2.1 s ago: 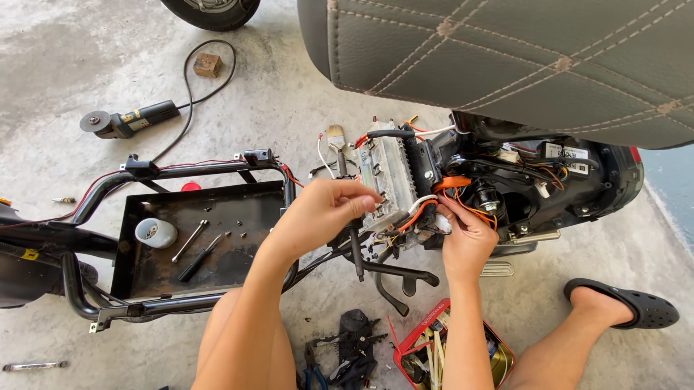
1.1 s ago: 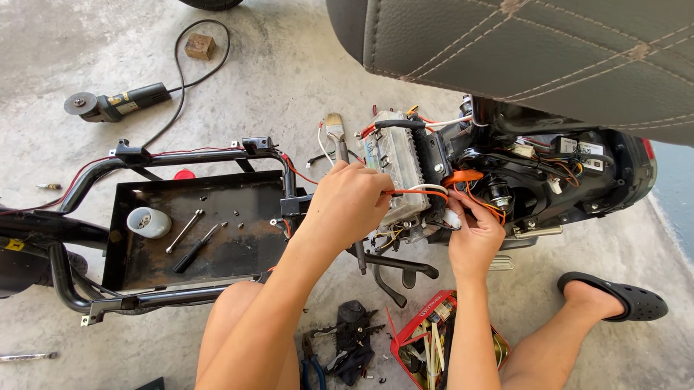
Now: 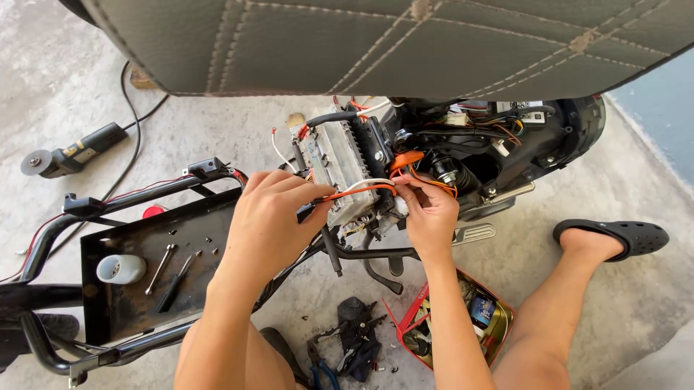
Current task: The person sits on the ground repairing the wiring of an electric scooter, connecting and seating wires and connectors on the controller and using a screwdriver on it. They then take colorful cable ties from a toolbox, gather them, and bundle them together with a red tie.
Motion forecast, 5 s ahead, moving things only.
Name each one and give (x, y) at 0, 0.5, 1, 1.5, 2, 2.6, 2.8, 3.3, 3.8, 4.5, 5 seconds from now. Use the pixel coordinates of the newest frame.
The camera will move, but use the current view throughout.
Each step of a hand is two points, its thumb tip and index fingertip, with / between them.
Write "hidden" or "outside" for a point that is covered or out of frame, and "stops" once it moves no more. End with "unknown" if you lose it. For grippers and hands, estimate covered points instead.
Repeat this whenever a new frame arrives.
thick orange wire with ring terminal: (358, 191) (358, 196) (379, 203) (368, 203) (363, 205) (365, 216) (359, 222) (362, 209) stops
thick white wire with ring terminal: (362, 182) (355, 182) (372, 181) (358, 186) (359, 187) (368, 200) (364, 205) (362, 207) (362, 209) stops
left hand: (329, 203)/(328, 192) (330, 201)/(333, 185) (347, 196)/(352, 188) (331, 221)/(334, 205) (327, 220)/(329, 208) (334, 222)/(317, 207) (340, 222)/(319, 208) (344, 222)/(323, 209) (345, 229)/(324, 207) (334, 216)/(333, 211) (342, 224)/(330, 212)
right hand: (400, 184)/(400, 176) (398, 191)/(400, 177) (406, 193)/(409, 183) (419, 218)/(417, 199) (422, 201)/(421, 181) (375, 220)/(369, 202) (369, 217)/(361, 203) (363, 210)/(362, 203) (358, 213)/(358, 204) (364, 218)/(356, 207) (360, 209)/(362, 204)

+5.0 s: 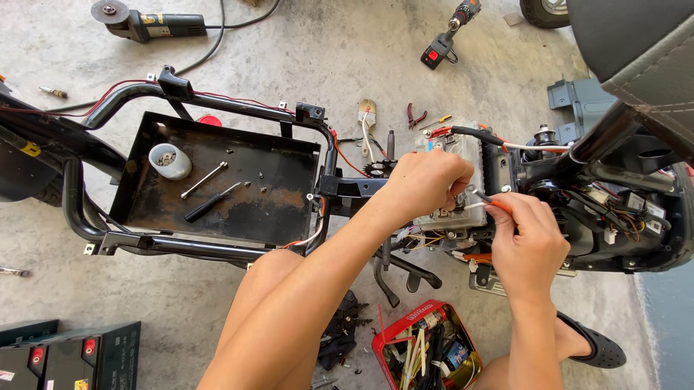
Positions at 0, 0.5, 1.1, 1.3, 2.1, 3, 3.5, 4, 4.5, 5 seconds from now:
thick orange wire with ring terminal: (490, 202) (493, 202) (491, 197) (492, 196) (504, 209) (502, 217) (489, 208) (493, 241) (497, 222) (502, 192)
thick white wire with ring terminal: (474, 206) (475, 206) (482, 204) (483, 204) (480, 208) (490, 212) (501, 243) stops
left hand: (447, 206)/(446, 191) (447, 207)/(444, 192) (455, 191)/(447, 205) (460, 197)/(453, 217) (459, 196)/(457, 222) (448, 174)/(448, 191) (459, 201)/(461, 208) (484, 235)/(478, 235) (474, 225)/(458, 226) (473, 174)/(473, 180)
right hand: (490, 200)/(496, 197) (490, 200)/(496, 196) (491, 198)/(496, 192) (493, 197)/(497, 191) (489, 202)/(495, 202) (498, 212)/(490, 202) (518, 239)/(491, 200) (478, 235)/(466, 229) (500, 218)/(501, 219) (503, 241)/(499, 237)

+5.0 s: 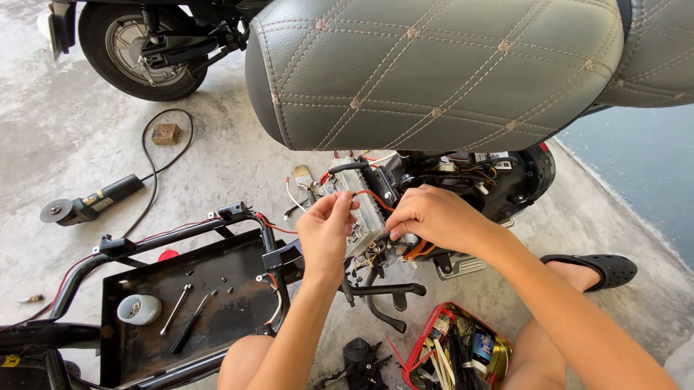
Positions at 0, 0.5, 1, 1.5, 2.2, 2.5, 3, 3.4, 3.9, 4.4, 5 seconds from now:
thick orange wire with ring terminal: (375, 197) (390, 182) (389, 209) (394, 208) (370, 206) (369, 207) (367, 207) (364, 204) (370, 204) (369, 203) (375, 203)
thick white wire with ring terminal: (387, 241) (387, 241) (393, 237) (387, 218) (376, 213) (372, 214) (367, 212) (364, 209) (374, 200) (371, 206) (378, 199)
left hand: (346, 195)/(353, 198) (363, 187)/(367, 186) (388, 258)/(377, 249) (362, 213)/(381, 224) (361, 221)/(369, 222) (358, 223)/(360, 217) (352, 222)/(352, 215) (355, 222)/(351, 215) stops
right hand: (395, 236)/(392, 233) (405, 221)/(399, 208) (408, 213)/(401, 204) (418, 208)/(407, 200) (387, 215)/(379, 197) (384, 210)/(380, 200) (382, 208)/(377, 196) (379, 206)/(374, 195) (391, 220)/(385, 187) (387, 204)/(384, 194) (403, 219)/(410, 217)

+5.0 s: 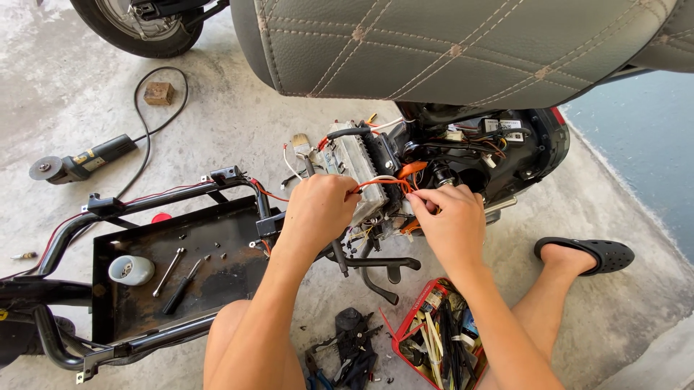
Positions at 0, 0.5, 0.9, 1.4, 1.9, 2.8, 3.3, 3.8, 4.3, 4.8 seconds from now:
thick orange wire with ring terminal: (380, 182) (379, 184) (374, 182) (374, 183) (376, 185) (370, 184) (369, 181) (356, 183) (357, 189) (356, 193)
thick white wire with ring terminal: (383, 178) (382, 176) (377, 176) (379, 177) (380, 178) (375, 179) (369, 185) hidden hidden hidden
right hand: (409, 200)/(416, 197) (406, 192)/(414, 195) (400, 193)/(395, 176) (403, 198)/(411, 182) (414, 204)/(416, 201) (391, 188)/(392, 168) (386, 178)/(383, 177) (380, 189)/(359, 172) (375, 186)/(361, 176) (375, 187)/(363, 180)

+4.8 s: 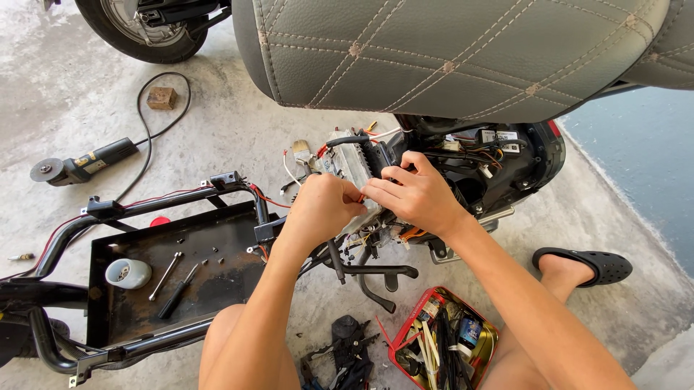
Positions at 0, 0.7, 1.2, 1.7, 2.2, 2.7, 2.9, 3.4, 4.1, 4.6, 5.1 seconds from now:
thick orange wire with ring terminal: (360, 197) (375, 191) (376, 200) (401, 208) (398, 213) (399, 212) (403, 212) (390, 205) (377, 206) stops
thick white wire with ring terminal: hidden hidden hidden (403, 210) (401, 217) (402, 213) (406, 213) (390, 214) (380, 210) stops
left hand: (361, 210)/(358, 198) (360, 209)/(360, 201) (357, 214)/(358, 208) (363, 230)/(358, 220) (355, 249)/(348, 244) (352, 246)/(352, 240) (353, 249)/(356, 238) (344, 255)/(343, 237) (377, 360)/(368, 335) outside outside
right hand: (379, 193)/(367, 185) (393, 189)/(390, 184) (395, 200)/(391, 195) (468, 239)/(467, 206) outside/(519, 386) (460, 382)/(461, 365) (454, 373)/(452, 355) (487, 377)/(489, 363) (406, 347)/(414, 324) (419, 368)/(422, 345) (421, 376)/(421, 358)

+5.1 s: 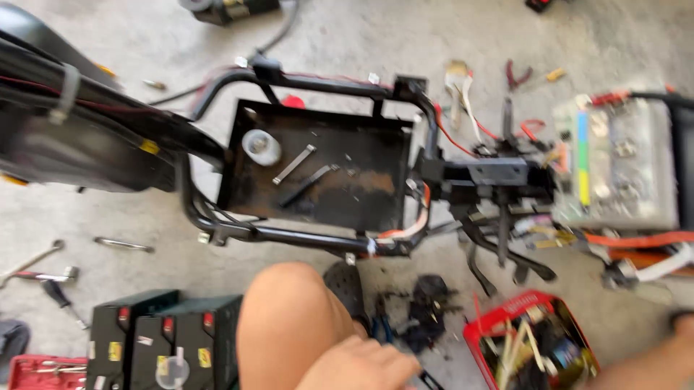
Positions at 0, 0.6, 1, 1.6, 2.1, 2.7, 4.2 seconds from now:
bundle of cream and yellow ties: (520, 352) (500, 356) (512, 351) (490, 324) (453, 339) (494, 298) (501, 291)
long red tie: (481, 330) (481, 330) (481, 330) (467, 312) (422, 323) (450, 276) (445, 282)
bundle of black ties: (559, 356) (559, 356) (559, 356) (559, 356) (559, 356) (522, 333) (522, 333)
left hand: (401, 389)/(399, 371) (481, 384)/(468, 379) (469, 339)/(463, 323) (495, 341)/(488, 320) (459, 343)/(452, 335) (498, 299)/(489, 285) (508, 292)/(496, 283)
right hand: outside/(515, 373) (535, 364)/(532, 365) (569, 366)/(565, 369) (587, 375)/(569, 378) (524, 365)/(521, 359) (499, 385)/(488, 358) (501, 380)/(490, 358)

